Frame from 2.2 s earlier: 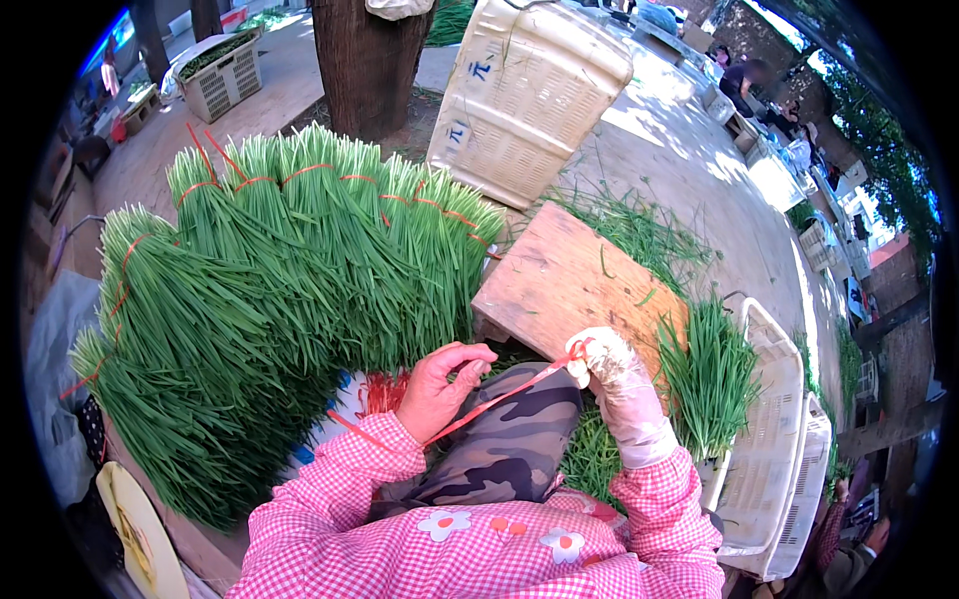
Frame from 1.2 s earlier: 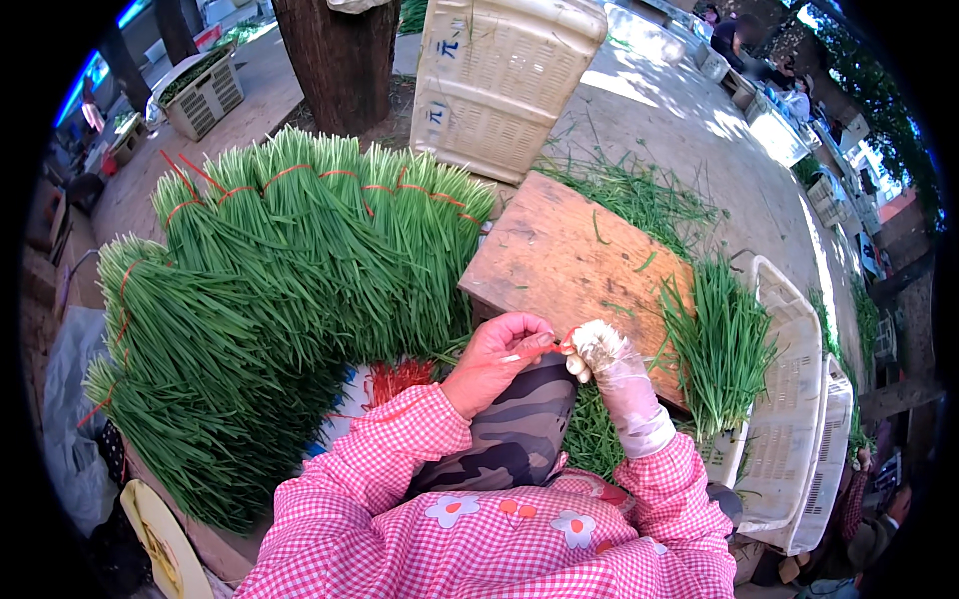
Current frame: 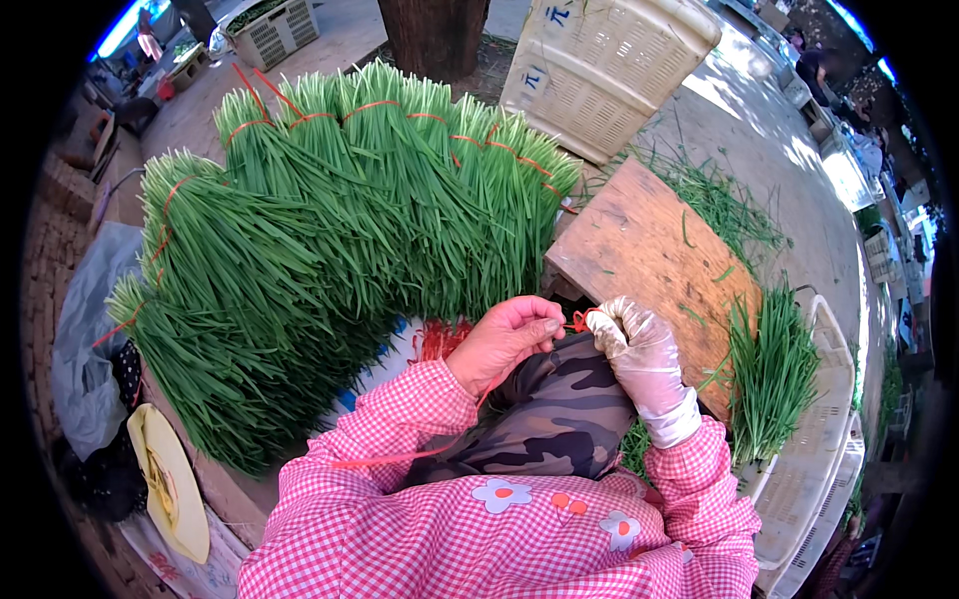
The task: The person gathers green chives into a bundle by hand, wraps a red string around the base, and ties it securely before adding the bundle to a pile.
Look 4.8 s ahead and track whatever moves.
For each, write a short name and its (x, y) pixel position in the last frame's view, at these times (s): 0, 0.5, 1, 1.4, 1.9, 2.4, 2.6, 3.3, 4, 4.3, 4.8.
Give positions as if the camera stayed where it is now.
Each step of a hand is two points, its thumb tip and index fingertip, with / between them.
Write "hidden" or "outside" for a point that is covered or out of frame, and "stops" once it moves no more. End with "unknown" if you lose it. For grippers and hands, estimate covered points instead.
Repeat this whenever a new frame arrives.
bunch of green chives: (770, 371) (770, 371) (770, 371) (770, 371) (770, 371) (770, 371) (770, 371) (770, 371) (764, 374) (757, 363) (719, 373)
red tying string: (502, 374) (461, 363) hidden hidden hidden hidden hidden hidden hidden hidden hidden
red tying string: hidden hidden hidden hidden hidden (497, 288) (591, 287) (796, 313) (790, 331) stops
bunch of red strings: (444, 338) (444, 338) (444, 338) (442, 346) (418, 331) (441, 361) (454, 352) hidden hidden hidden hidden
left hand: (552, 324)/(561, 313) (394, 350)/(397, 350) (430, 343)/(422, 340) (435, 349)/(430, 344) (465, 397)/(459, 382) (438, 419)/(436, 411) (451, 377)/(451, 365) (707, 225)/(707, 233) (741, 377)/(720, 369) (754, 392)/(739, 378) (708, 401)/(704, 407)
right hand: (595, 322)/(599, 322) (535, 324)/(542, 325) (509, 372)/(513, 349) (510, 370)/(512, 342) (472, 387)/(473, 376) (601, 292)/(601, 295) (689, 308)/(691, 309) (788, 436)/(788, 429) (755, 417)/(776, 418) (725, 420)/(754, 412) (749, 452)/(741, 460)

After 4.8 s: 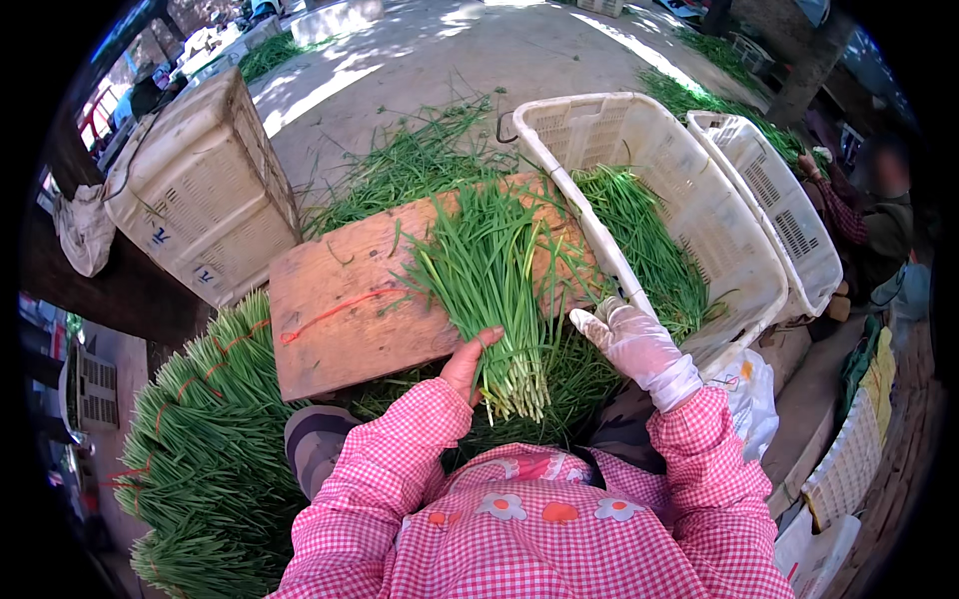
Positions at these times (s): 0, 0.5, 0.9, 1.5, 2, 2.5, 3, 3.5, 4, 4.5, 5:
bunch of green chives: (491, 292) (489, 302) (506, 286) (527, 249) (524, 138) (513, 176) (412, 216) (267, 303) (269, 333) (267, 359) (281, 367)
left hand: (498, 330)/(513, 328) (490, 338)/(511, 342) (492, 368)/(518, 354) (528, 374)/(527, 302) (532, 217)/(519, 155) (550, 218)/(485, 118) (389, 158)/(373, 145) (181, 309)/(176, 305) (184, 329)/(177, 320) (187, 344)/(185, 325) (193, 347)/(195, 328)
right hand: (570, 328)/(591, 327) (513, 367)/(508, 381) (543, 402)/(545, 383) (532, 260)/(526, 231) (514, 185)/(504, 144) (509, 125)/(493, 124) (496, 316)/(512, 235) (545, 437)/(564, 435) (526, 338)/(523, 343) (541, 323)/(541, 327) (538, 316)/(537, 318)

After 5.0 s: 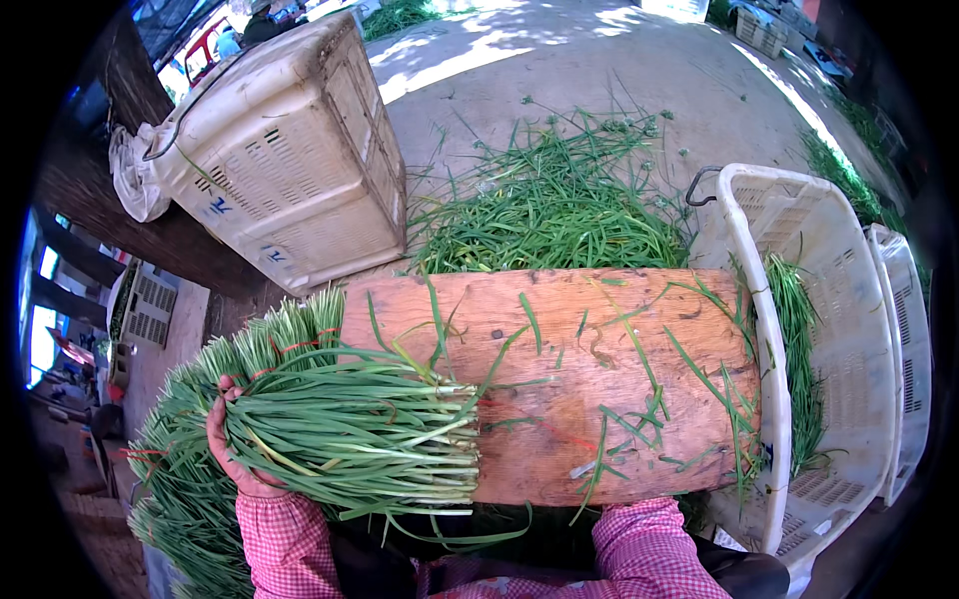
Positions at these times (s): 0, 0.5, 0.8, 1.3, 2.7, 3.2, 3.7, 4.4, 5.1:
bunch of green chives: (337, 431) (340, 401) (345, 460) (400, 487) (424, 396) (415, 393) (430, 431) (430, 445) (431, 436)
left hand: (220, 405)/(225, 381) (234, 384)/(238, 360) (238, 409)/(238, 357) (297, 413)/(299, 348) (292, 356)/(339, 325) (290, 354)/(311, 332) (313, 355)/(320, 332) (309, 364)/(320, 337) (316, 355)/(327, 334)
right hand: (650, 403)/(647, 403) (618, 440)/(614, 437) (588, 492)/(568, 505) (625, 455)/(608, 440) (505, 579)/(534, 548) outside (554, 559)/(529, 514) (549, 529)/(540, 485) (553, 526)/(557, 477)

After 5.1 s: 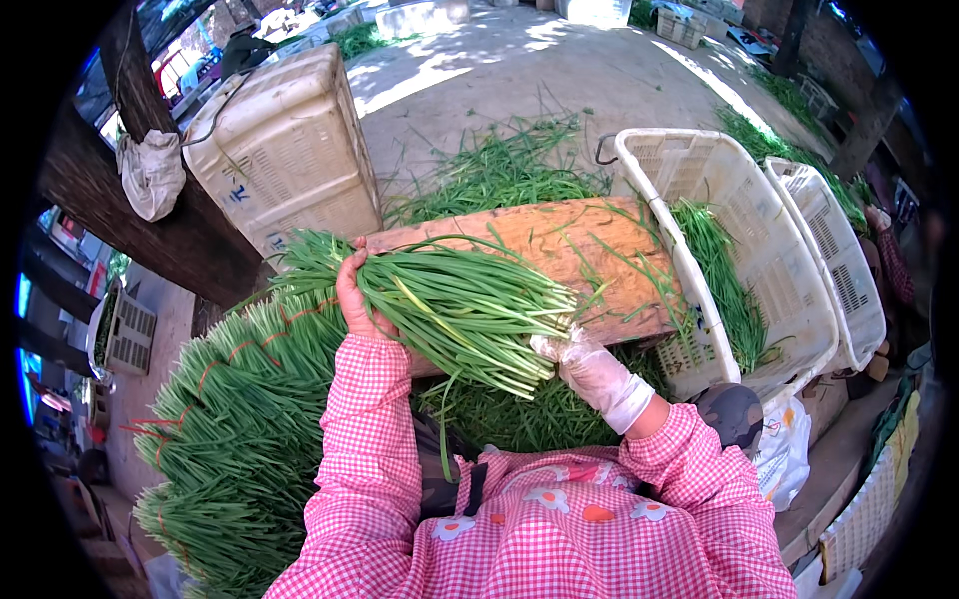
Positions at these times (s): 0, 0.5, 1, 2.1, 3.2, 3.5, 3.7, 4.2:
bunch of green chives: (442, 304) (434, 294) (452, 295) (441, 301) (443, 305) (439, 313) (425, 311) (427, 351)
left hand: (361, 252)/(368, 239) (349, 266)/(361, 260) (364, 262)/(379, 256) (357, 259)/(373, 248) (354, 263)/(364, 249) (352, 267)/(361, 244) (337, 269)/(342, 244) (353, 274)/(368, 235)
right hand: (539, 338)/(533, 312) (600, 331)/(591, 328) (580, 351)/(569, 340) (603, 384)/(604, 367) (562, 323)/(541, 304) (565, 330)/(546, 313) (627, 318)/(617, 312) (536, 421)/(519, 326)

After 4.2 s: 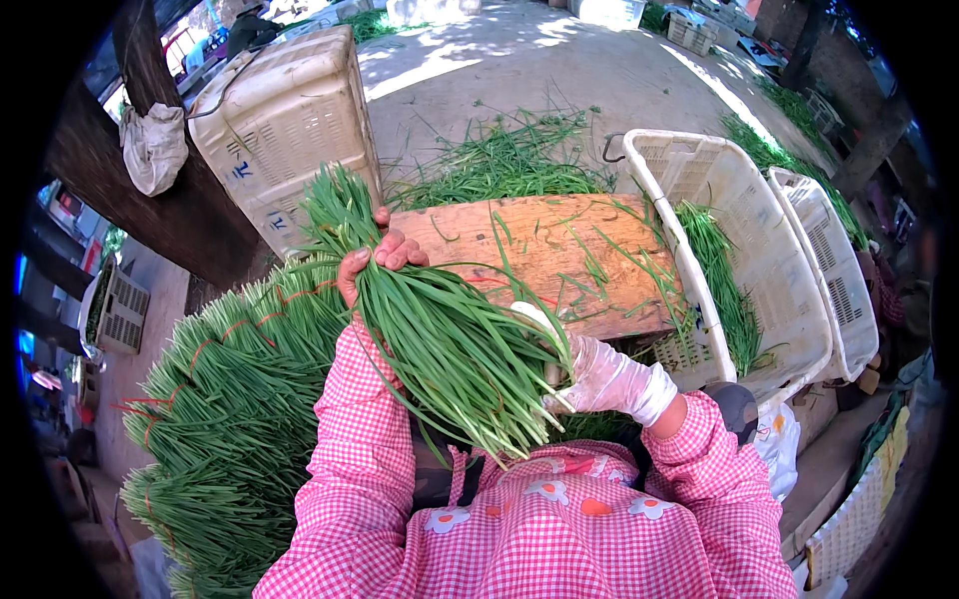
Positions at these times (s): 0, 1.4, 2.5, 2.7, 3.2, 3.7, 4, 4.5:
bunch of green chives: (435, 332) (432, 310) (440, 310) (452, 315) (452, 310) (474, 308) stops
left hand: (364, 250)/(381, 211) (352, 241)/(363, 215) (365, 243)/(379, 216) (388, 247)/(404, 232) (385, 244)/(393, 240) (398, 253)/(407, 248) stops
right hand: (541, 409)/(529, 312) (643, 364)/(641, 316) (574, 336)/(571, 336) (597, 288)/(587, 292) (559, 355)/(553, 330) (633, 259)/(623, 263) (579, 352)/(562, 337) (592, 311)/(577, 312)

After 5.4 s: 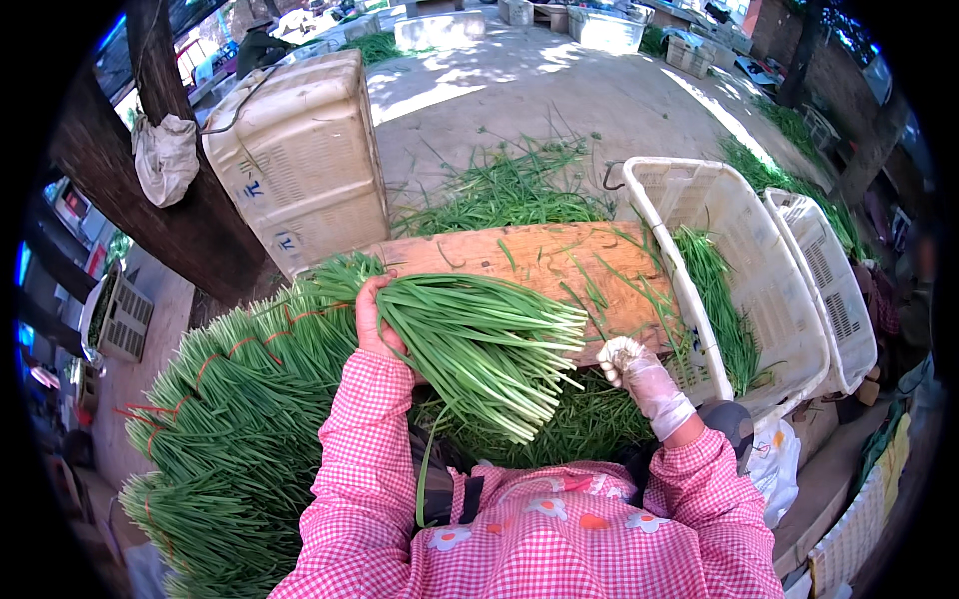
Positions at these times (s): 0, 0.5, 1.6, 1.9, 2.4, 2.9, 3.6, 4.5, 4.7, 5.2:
bunch of green chives: (457, 332) (453, 334) (455, 318) (458, 302) (450, 290) (436, 284) (425, 276) (439, 288) (443, 294) (446, 299)
left hand: (385, 275)/(395, 271) (382, 274)/(393, 270) (372, 271)/(391, 263) (367, 276)/(389, 265) (352, 279)/(381, 260) (341, 277)/(363, 264) (336, 291)/(359, 266) (341, 283)/(377, 258) (346, 281)/(379, 260) (355, 282)/(376, 272)
right hand: (611, 349)/(602, 357) (574, 322)/(573, 321) (544, 345)/(531, 332) (609, 314)/(600, 310) (451, 377)/(437, 386) (580, 383)/(578, 352) (545, 418)/(531, 415) (657, 285)/(646, 281) (647, 297)/(644, 285) (647, 276)/(637, 271)

